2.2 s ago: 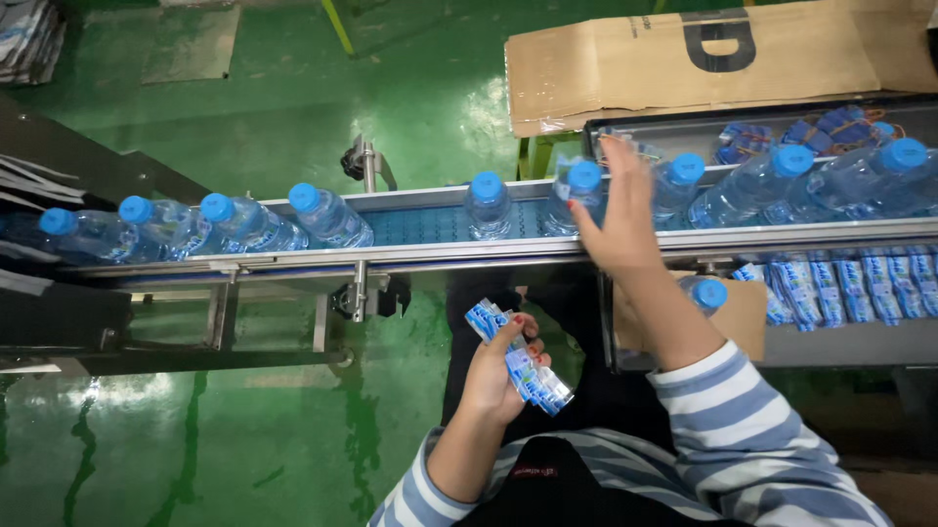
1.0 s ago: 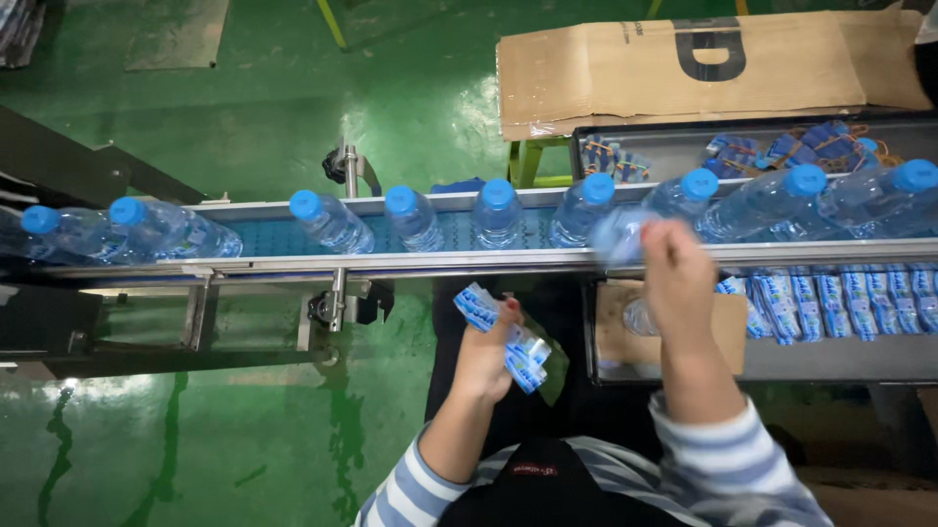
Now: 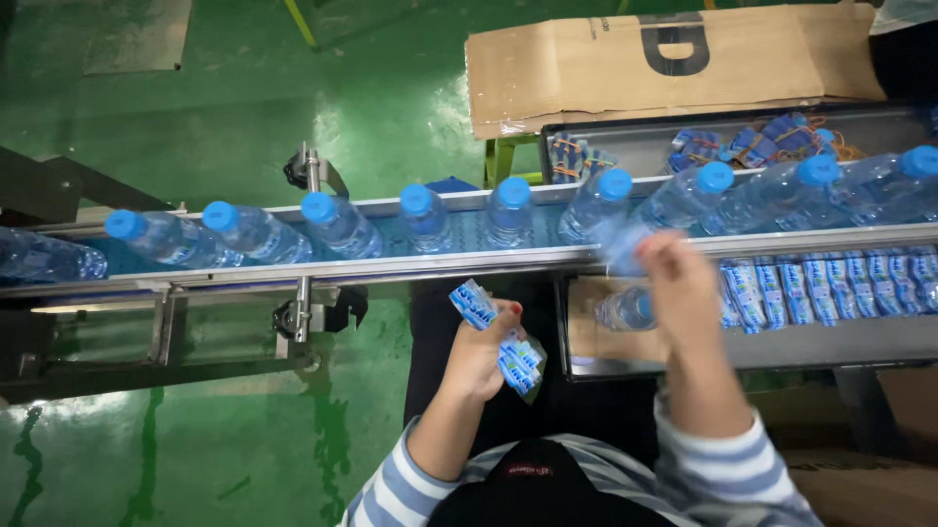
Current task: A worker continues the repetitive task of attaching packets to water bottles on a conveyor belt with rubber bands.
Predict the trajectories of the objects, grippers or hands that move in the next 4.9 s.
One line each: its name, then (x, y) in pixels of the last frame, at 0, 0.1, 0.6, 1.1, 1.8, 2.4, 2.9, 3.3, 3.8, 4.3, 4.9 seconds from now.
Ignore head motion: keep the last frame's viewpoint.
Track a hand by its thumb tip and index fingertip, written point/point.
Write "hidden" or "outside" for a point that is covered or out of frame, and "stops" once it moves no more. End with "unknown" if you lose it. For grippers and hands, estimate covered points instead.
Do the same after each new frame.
bunch of blue printed label sleeves: (498, 340) (497, 339) (470, 340) (453, 341) (495, 337) (505, 318) (518, 325) (490, 316) (548, 327) (543, 320) (572, 349)
blue printed label sleeve: (627, 249) (654, 188) (529, 210) (465, 230) hidden hidden hidden hidden hidden hidden hidden
blue printed label sleeve: hidden hidden hidden hidden (553, 199) (476, 226) hidden hidden hidden hidden hidden
blue printed label sleeve: hidden hidden hidden hidden hidden (542, 324) (588, 197) (537, 223) hidden hidden hidden
blue printed label sleeve: hidden hidden hidden hidden hidden hidden hidden (524, 313) (660, 191) (587, 215) hidden
left hand: (522, 314)/(518, 320) (508, 306)/(514, 310) (478, 324)/(493, 311) (476, 324)/(471, 328) (492, 308)/(508, 295) (534, 303)/(530, 303) (523, 294)/(541, 288) (520, 296)/(520, 295) (553, 296)/(568, 291) (559, 297)/(570, 302) (571, 324)/(590, 315)
right hand: (644, 256)/(642, 267) (668, 203)/(669, 214) (512, 226)/(549, 177) (461, 259)/(511, 185) (539, 223)/(578, 210) (554, 334)/(552, 324) (574, 214)/(617, 207) (531, 332)/(538, 315) (652, 206)/(681, 216) (585, 248)/(632, 161) (693, 314)/(687, 320)

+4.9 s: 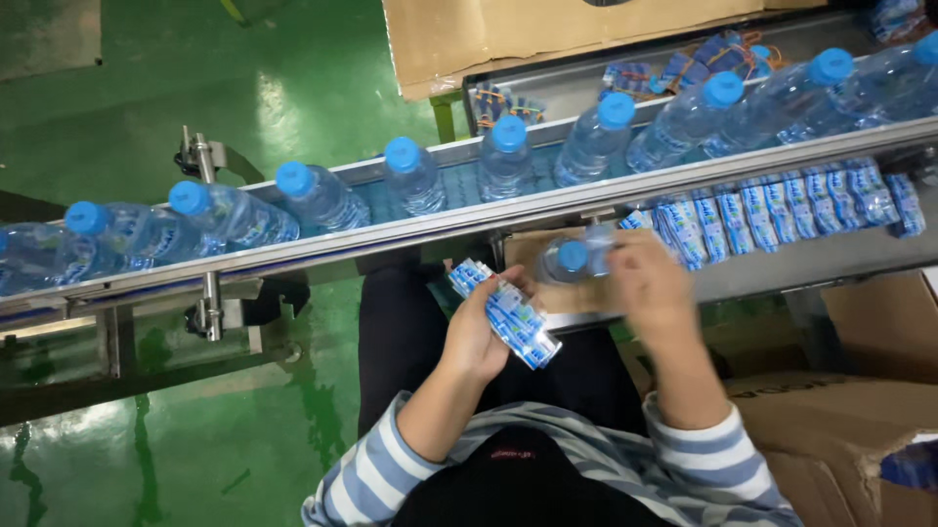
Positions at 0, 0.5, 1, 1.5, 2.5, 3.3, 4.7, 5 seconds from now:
bunch of blue printed label sleeves: (506, 313) (485, 324) (488, 324) (489, 325) (308, 343) (214, 365) (230, 356) (295, 321)
blue printed label sleeve: (601, 249) (562, 265) (562, 269) (560, 268) stops
blue printed label sleeve: hidden hidden hidden hidden hidden hidden (186, 374) (380, 257)
left hand: (501, 288)/(521, 275) (481, 296)/(504, 284) (484, 302)/(505, 291) (488, 302)/(510, 290) (304, 312)/(323, 325) (248, 330)/(218, 331) (245, 317)/(234, 329) (303, 292)/(309, 295)
right hand: (614, 262)/(611, 269) (549, 287)/(583, 244) (549, 291)/(595, 241) (552, 280)/(599, 239) (364, 195)/(384, 227) (245, 376)/(259, 339) (290, 373)/(284, 348) (475, 240)/(468, 244)

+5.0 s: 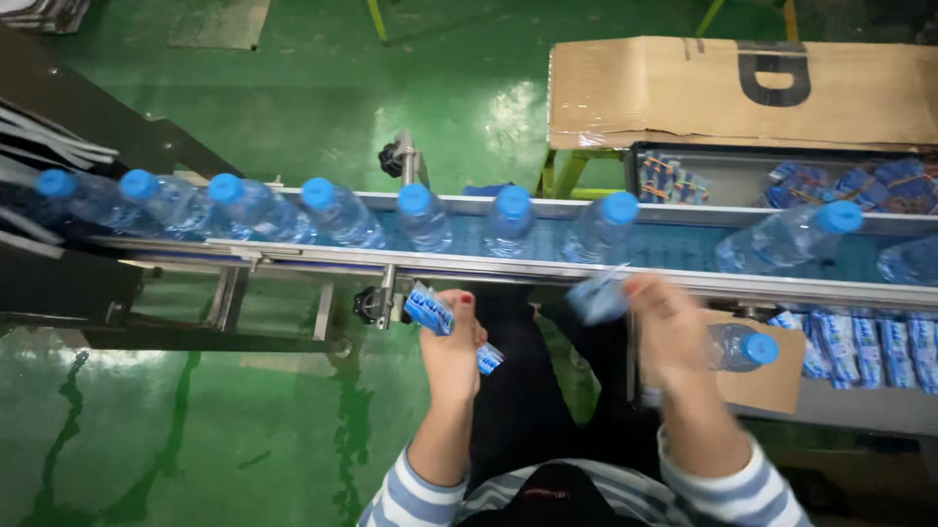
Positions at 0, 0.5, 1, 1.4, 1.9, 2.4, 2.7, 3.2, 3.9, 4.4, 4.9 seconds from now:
bunch of blue printed label sleeves: (451, 328) (481, 361) (559, 450) (575, 418) (591, 364) (700, 364) (682, 342) (683, 345) (676, 330) (672, 333) (693, 347)
clear water bottle with blue cap: (733, 348) (733, 348) (730, 349) (901, 274) (831, 234) (831, 234) (831, 234) (831, 234) hidden hidden hidden
blue printed label sleeve: (725, 347) (725, 347) (710, 347) (799, 262) (635, 247) hidden hidden hidden hidden hidden hidden
blue printed label sleeve: (601, 296) (552, 234) (559, 245) (559, 245) (559, 245) hidden hidden hidden hidden hidden hidden
blue printed label sleeve: hidden hidden hidden hidden hidden outside (778, 239) (603, 243) hidden hidden hidden
blue printed label sleeve: hidden hidden hidden hidden hidden hidden hidden (722, 347) (829, 237) hidden hidden
blue printed label sleeve: hidden hidden hidden hidden hidden hidden hidden hidden hidden (705, 359) outside
left hand: (467, 302)/(470, 307) (485, 335)/(496, 336) (564, 457)/(585, 457) (591, 400)/(612, 412) (619, 350)/(607, 347) (720, 334)/(731, 334) (710, 328)/(719, 325) (720, 337)/(707, 332) (729, 327)/(710, 336) (709, 319)/(694, 338) (699, 323)/(727, 326)
right hand: (637, 297)/(629, 299) (519, 254)/(553, 195) (699, 354)/(727, 333) (840, 252)/(875, 254) (653, 371)/(664, 346) outside (761, 246)/(846, 219) (741, 353)/(743, 343) (794, 246)/(855, 260) (708, 365)/(711, 357) outside

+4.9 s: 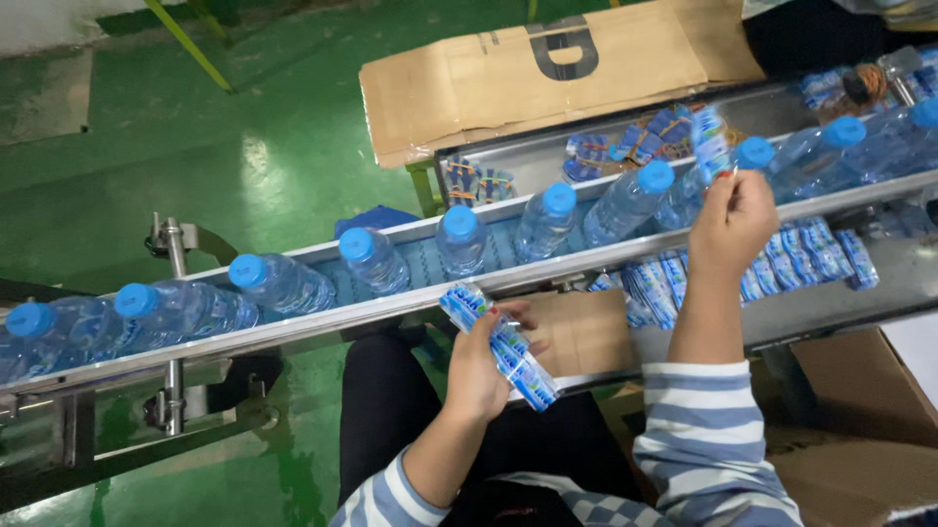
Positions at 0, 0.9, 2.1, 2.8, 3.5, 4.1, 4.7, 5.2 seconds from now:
bunch of blue printed label sleeves: (500, 347) (462, 352) (464, 353) (467, 349) (455, 340) (457, 343) (469, 353) (465, 357)
blue printed label sleeve: (711, 145) (528, 223) hidden hidden hidden hidden hidden hidden
blue printed label sleeve: hidden hidden hidden (508, 342) (556, 211) hidden hidden hidden
blue printed label sleeve: hidden hidden hidden hidden (522, 327) (536, 348) (588, 193) (520, 223)
left hand: (499, 323)/(526, 317) (470, 326)/(495, 318) (467, 331)/(495, 318) (504, 333)/(492, 344) (501, 327)/(502, 333) (495, 331)/(495, 345) (471, 334)/(504, 327) (473, 329)/(500, 325)
right hand: (735, 186)/(717, 212) (510, 255)/(560, 199) (547, 228)/(588, 216) (517, 360)/(520, 352) (535, 235)/(588, 202) (564, 362)/(555, 333) (595, 205)/(626, 224) (499, 252)/(550, 193)

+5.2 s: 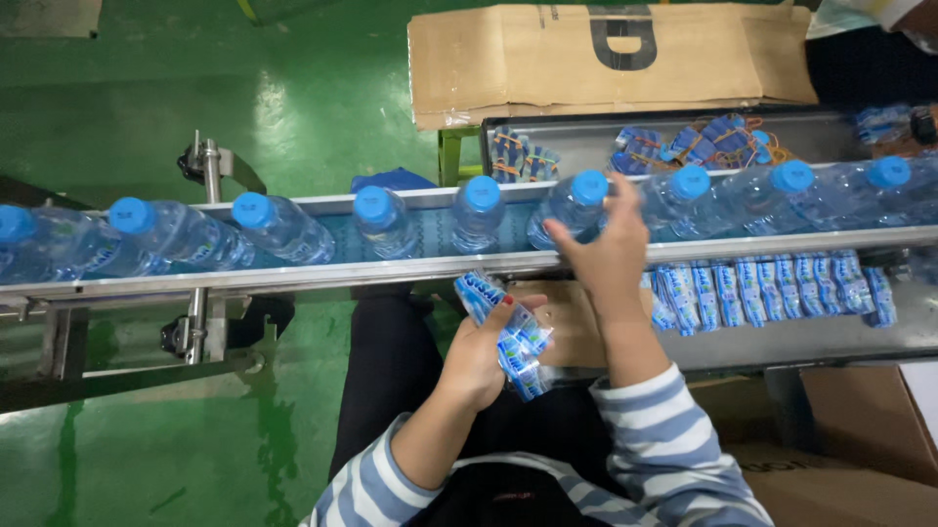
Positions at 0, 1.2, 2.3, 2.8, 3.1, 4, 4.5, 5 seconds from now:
bunch of blue printed label sleeves: (503, 334) (496, 323) (511, 331) (528, 339) (526, 329) (505, 322) (505, 319) (457, 311)
blue printed label sleeve: hidden hidden hidden (654, 291) (747, 181) hidden hidden hidden
blue printed label sleeve: hidden hidden hidden hidden (561, 304) (561, 321) (572, 315) (685, 175)
left hand: (515, 307)/(543, 308) (526, 294)/(526, 294) (521, 296)/(538, 295) (533, 304)/(549, 304) (530, 303)/(533, 309) (538, 303)/(534, 307) (547, 320)/(542, 331) (487, 304)/(478, 306)
right hand: (548, 234)/(615, 181) (591, 264)/(649, 227) (602, 234)/(689, 180) (683, 300)/(677, 297) (746, 200)/(749, 221) (558, 335)/(572, 324) (604, 329)/(605, 333) (697, 202)/(681, 213)

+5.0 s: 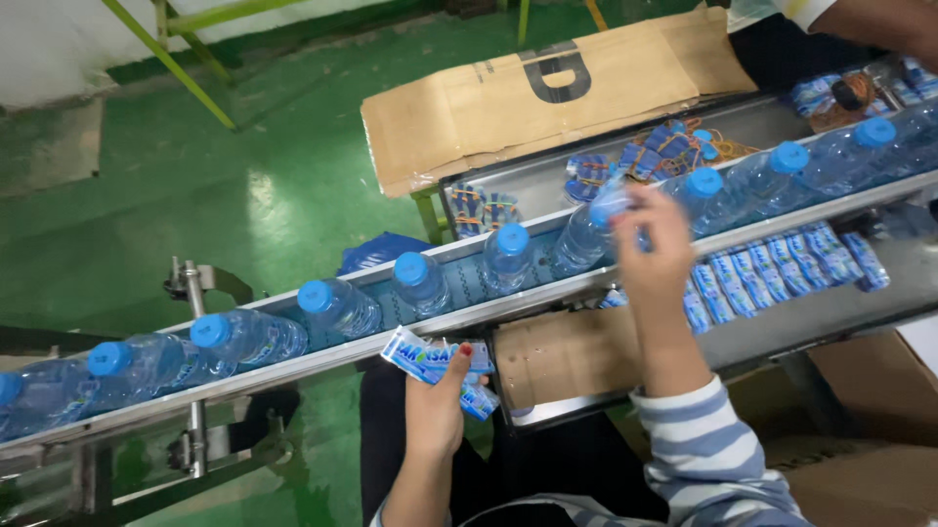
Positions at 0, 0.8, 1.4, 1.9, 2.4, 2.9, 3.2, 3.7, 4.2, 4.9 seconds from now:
bunch of blue printed label sleeves: (440, 369) (458, 379) (480, 374) (476, 380) (459, 385) (443, 388) (459, 398) (448, 391) (429, 398) (468, 396)
blue printed label sleeve: hidden (513, 377) (610, 200) (539, 244) (477, 269) hidden hidden hidden hidden hidden
blue printed label sleeve: hidden hidden hidden hidden hidden (466, 367) (548, 326) (492, 241) (429, 286) hidden
left hand: (467, 356)/(460, 359) (494, 369)/(485, 385) (479, 348)/(506, 336) (487, 356)/(502, 347) (476, 360)/(485, 355) (477, 365)/(478, 375) (450, 363)/(473, 362) (448, 369)/(471, 355) (430, 375)/(449, 359) (457, 374)/(482, 356)
right hand: (630, 222)/(619, 235) (537, 379)/(543, 376) (621, 226)/(621, 236) (523, 268)/(568, 201) (459, 294)/(489, 214) (477, 385)/(477, 374) (567, 317)/(562, 325) (489, 272)/(505, 224) (420, 315)/(433, 227) (536, 249)/(548, 261)

